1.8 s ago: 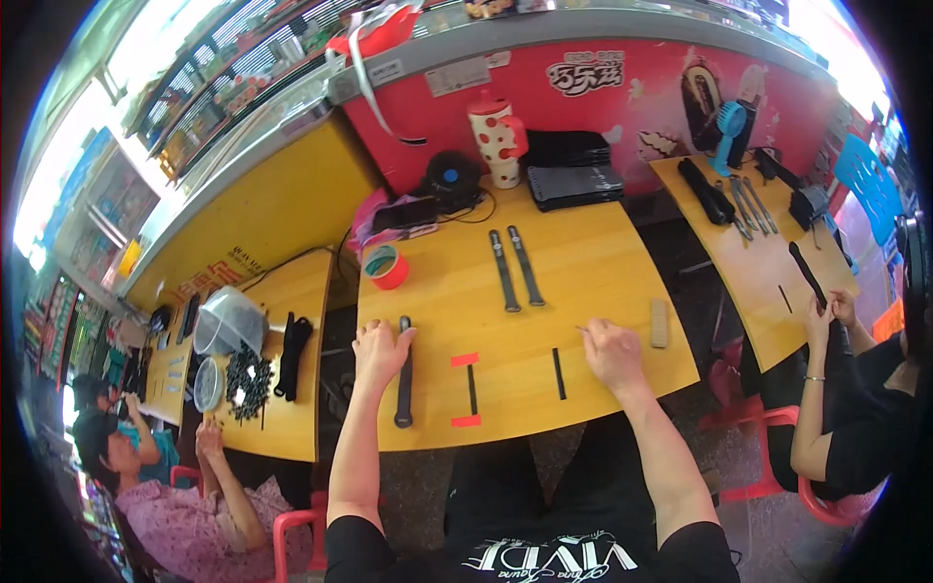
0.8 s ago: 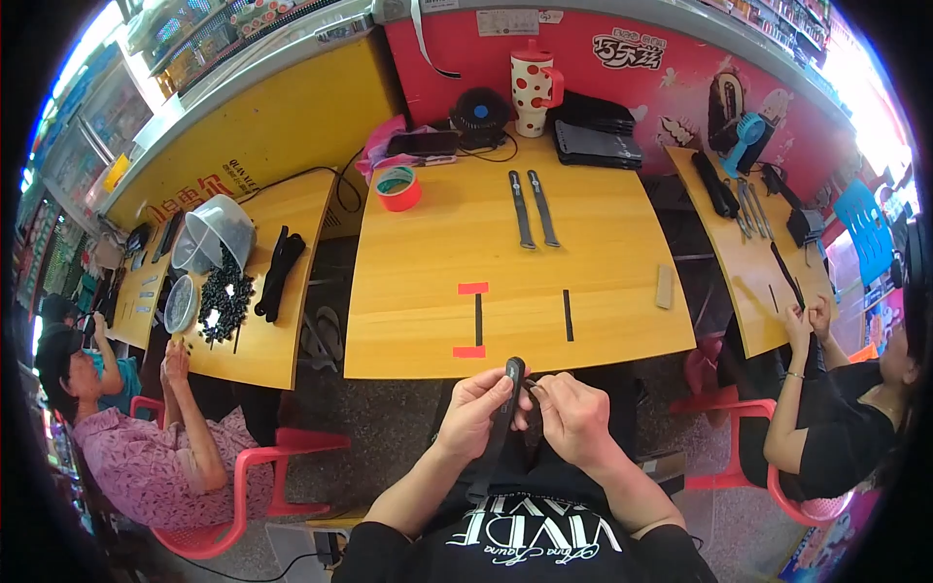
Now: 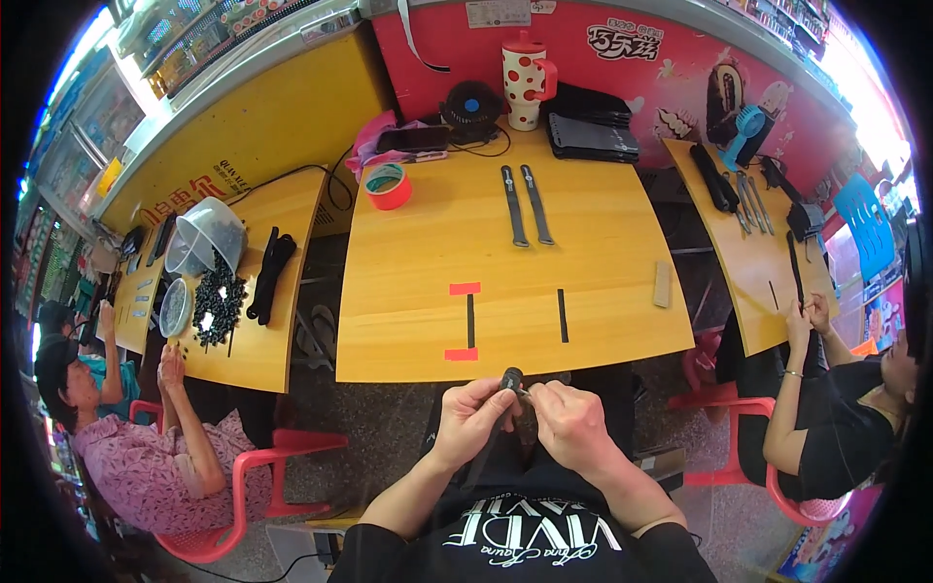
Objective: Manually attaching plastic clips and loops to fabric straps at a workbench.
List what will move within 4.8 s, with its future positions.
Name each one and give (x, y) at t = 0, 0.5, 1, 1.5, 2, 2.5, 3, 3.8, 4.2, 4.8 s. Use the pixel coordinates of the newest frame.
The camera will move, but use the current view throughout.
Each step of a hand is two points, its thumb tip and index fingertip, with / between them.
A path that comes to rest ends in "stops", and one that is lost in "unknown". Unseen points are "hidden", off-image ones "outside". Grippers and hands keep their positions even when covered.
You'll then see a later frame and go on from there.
bunch of black fabric straps: (509, 396) (519, 402) (515, 392) (517, 420) (514, 395) (524, 407) (515, 391) (506, 406) (524, 388) (507, 427)
thin metal pin tool: (525, 392) (530, 407) (532, 416) (533, 424) (531, 399) (522, 392) (513, 385) (528, 374) hidden hidden
left hand: (510, 394)/(521, 387) (518, 409)/(521, 413) (513, 400)/(514, 394) (512, 432)/(505, 425) (507, 396)/(507, 392) (509, 414)/(516, 400) (516, 393)/(503, 382) (514, 386)/(519, 378) (520, 397)/(525, 387) (496, 386)/(517, 389)
right hand: (538, 407)/(538, 404) (535, 415)/(540, 384) (513, 413)/(527, 378) (529, 440)/(520, 398) (516, 414)/(523, 372) (502, 417)/(517, 369) (503, 401)/(523, 357) (539, 378)/(538, 368) (533, 390)/(548, 391) (515, 416)/(542, 422)

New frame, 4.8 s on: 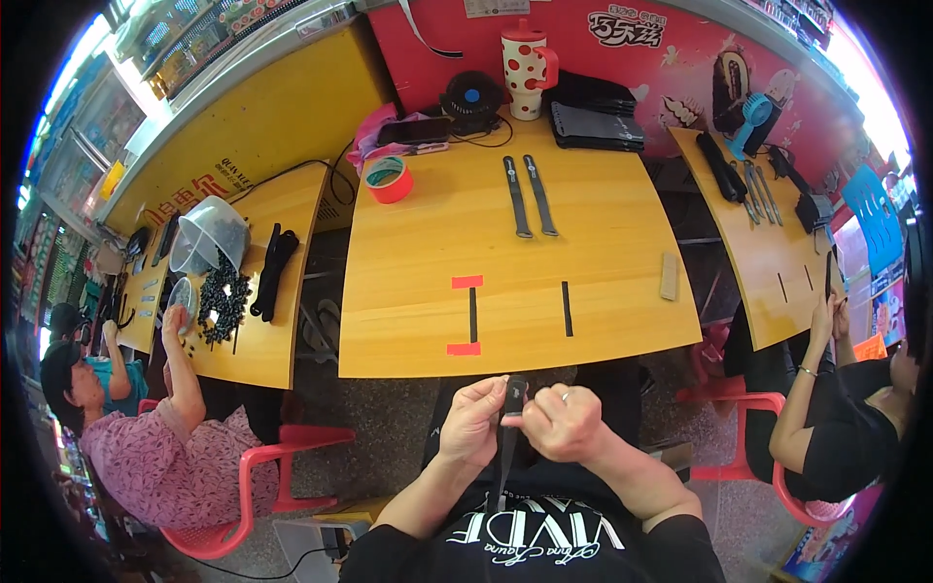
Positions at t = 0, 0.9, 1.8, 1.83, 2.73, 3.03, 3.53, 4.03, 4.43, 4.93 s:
bunch of black fabric straps: (510, 423) (483, 411) (396, 273) (396, 273) (396, 273) (396, 273) (396, 273) (376, 294) (477, 383) (509, 415)
dark gray strap with white logo: hidden (488, 469) (518, 459) (520, 451) (477, 186) (483, 183) (478, 195) stops
thin metal pin tool: hidden hidden hidden hidden (622, 274) (624, 275) (615, 272) (619, 267) (628, 268) (536, 385)
left hand: (498, 382)/(519, 385) (472, 372)/(494, 376) (369, 243)/(368, 241) (381, 249)/(382, 246) (462, 189)/(457, 187) (468, 194)/(473, 183) (453, 180)/(447, 170) (382, 266)/(370, 268) (482, 370)/(487, 363) (516, 392)/(536, 382)
right hand: (517, 413)/(544, 418) (492, 454)/(532, 451) (529, 441)/(560, 439) (533, 434)/(563, 433) (622, 280)/(631, 287) (622, 280)/(631, 285) (617, 278)/(625, 282) (621, 274)/(628, 278) (629, 273)/(635, 277) (541, 397)/(543, 393)

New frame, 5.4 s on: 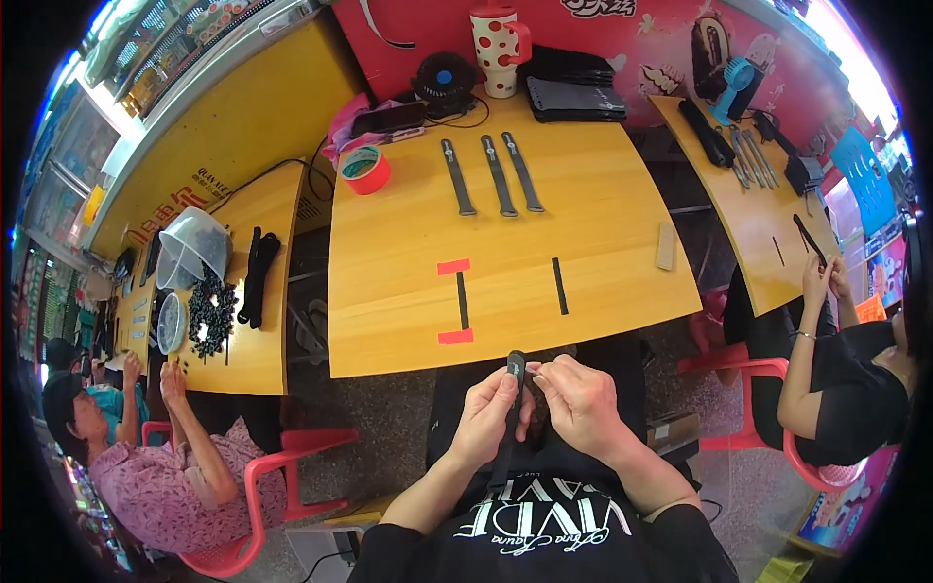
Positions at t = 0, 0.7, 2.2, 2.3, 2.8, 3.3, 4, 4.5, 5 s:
bunch of black fabric straps: (513, 401) (516, 402) (520, 385) (519, 385) (522, 387) (515, 376) (533, 389) (524, 400) (510, 397)
thin metal pin tool: (532, 373) (536, 374) (532, 382) (532, 382) (530, 381) (529, 380) (549, 389) (539, 385) (530, 381)
left hand: (511, 373)/(540, 366) (516, 375)/(543, 369) (523, 389)/(526, 405) (523, 390)/(526, 406) (527, 395)/(526, 410) (517, 381)/(527, 395) (525, 403)/(512, 407) (524, 406)/(514, 407) (512, 386)/(533, 400)
right hand: (542, 379)/(541, 376) (546, 381)/(547, 379) (543, 402)/(542, 392) (542, 403)/(542, 393) (534, 393)/(537, 395) (520, 397)/(523, 361) (526, 411)/(531, 354) (534, 413)/(520, 374) (541, 389)/(540, 384)

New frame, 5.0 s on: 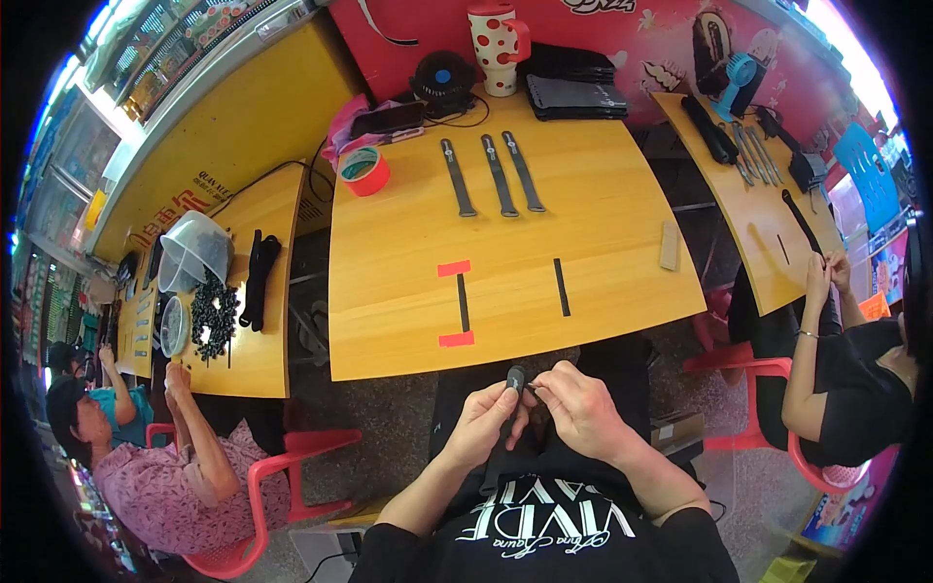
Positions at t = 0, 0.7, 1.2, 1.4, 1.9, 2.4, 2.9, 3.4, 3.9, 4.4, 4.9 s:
bunch of black fabric straps: (510, 401) (522, 391) (523, 390) (523, 390) (523, 399) (526, 398) (528, 399) (517, 427) (522, 432) (510, 426) (521, 426)
left hand: (513, 389)/(534, 403) (519, 394)/(533, 404) (521, 394)/(536, 406) (522, 395)/(537, 406) (526, 405)/(527, 413) (520, 399)/(516, 402) (528, 406)/(519, 406) (522, 396)/(541, 398) (516, 398)/(531, 398) (489, 382)/(512, 385) (504, 383)/(527, 384)
right hand: (542, 393)/(541, 387) (545, 389)/(548, 390) (545, 389)/(548, 390) (547, 391)/(551, 393) (559, 406)/(559, 400) (533, 405)/(558, 404) (540, 399)/(555, 403) (538, 405)/(556, 405) (537, 413)/(559, 417) (530, 451)/(548, 451) (528, 414)/(544, 396)

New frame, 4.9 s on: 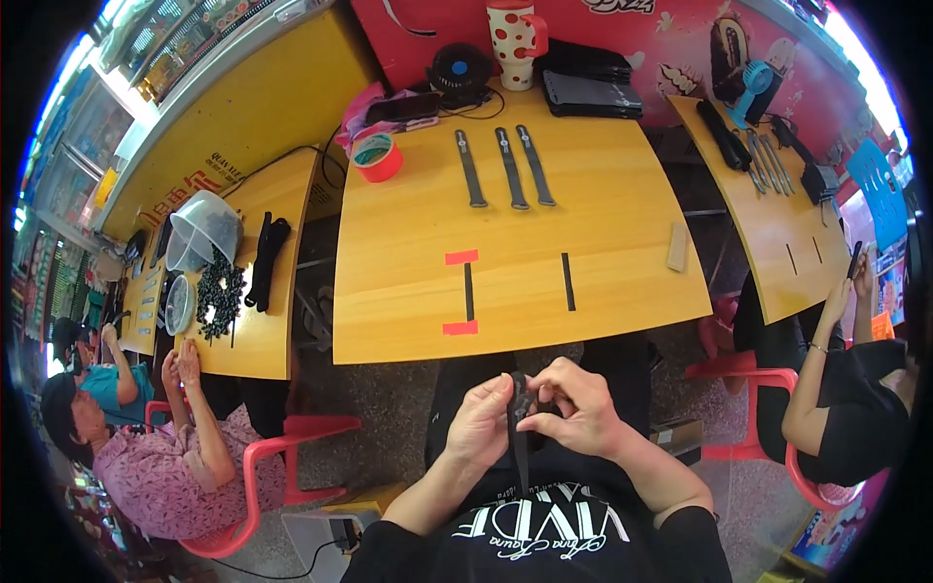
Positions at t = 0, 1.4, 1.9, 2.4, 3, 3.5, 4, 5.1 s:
bunch of black fabric straps: (518, 423) (359, 282) (359, 282) (359, 282) (359, 282) (355, 284) (459, 432) (510, 407)
dark gray strap with white logo: (522, 445) (565, 387) (554, 324) (415, 175) (422, 167) stops
left hand: (503, 378)/(526, 380) (533, 390)/(539, 382) (513, 356)/(522, 343) (409, 163)/(412, 157) (409, 158)/(412, 150) (369, 255)/(352, 255) (463, 357)/(498, 357) (508, 376)/(534, 377)
right hand: (525, 411)/(543, 393) (584, 377)/(600, 374) (610, 317)/(622, 322) (614, 270)/(625, 272) (615, 269)/(625, 270) (617, 259)/(625, 264) (562, 358)/(563, 353) (546, 390)/(537, 375)

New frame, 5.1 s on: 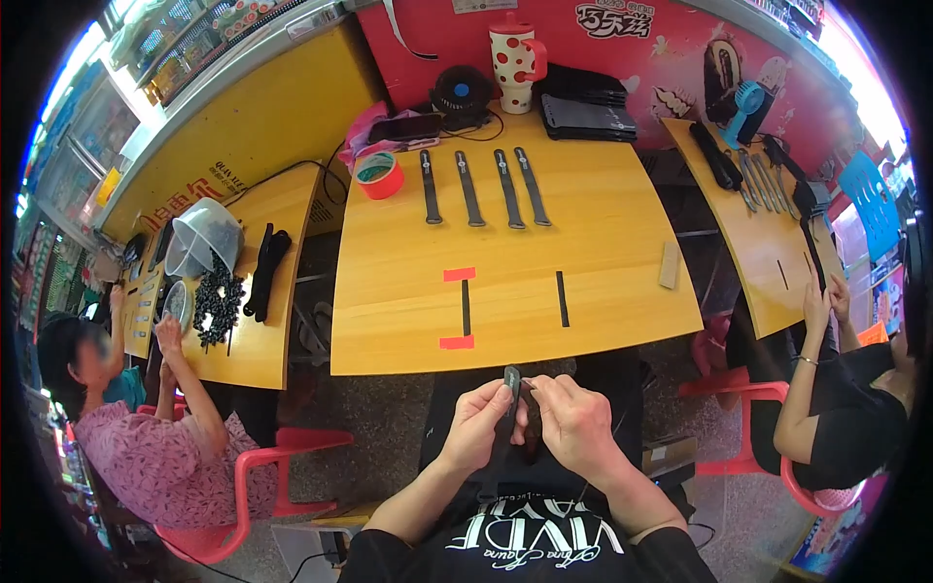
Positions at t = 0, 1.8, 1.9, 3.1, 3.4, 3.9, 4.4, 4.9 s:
bunch of black fabric straps: (507, 411) (516, 404) (514, 404) (494, 429) (511, 431) (522, 413) (504, 431) (505, 431)
thin metal pin tool: (528, 380) (530, 399) (528, 399) hidden hidden hidden hidden hidden
left hand: (505, 387)/(531, 388) (514, 415)/(510, 424) (511, 415)/(504, 420) (515, 398)/(535, 393) (510, 393)/(529, 387) (522, 414)/(528, 404) (508, 399)/(520, 392) (502, 395)/(519, 389)
right hand: (542, 400)/(533, 384) (546, 406)/(544, 393) (533, 413)/(540, 403) (528, 409)/(542, 407) (530, 409)/(542, 411) (537, 420)/(552, 419) (526, 415)/(540, 419) (523, 411)/(538, 411)

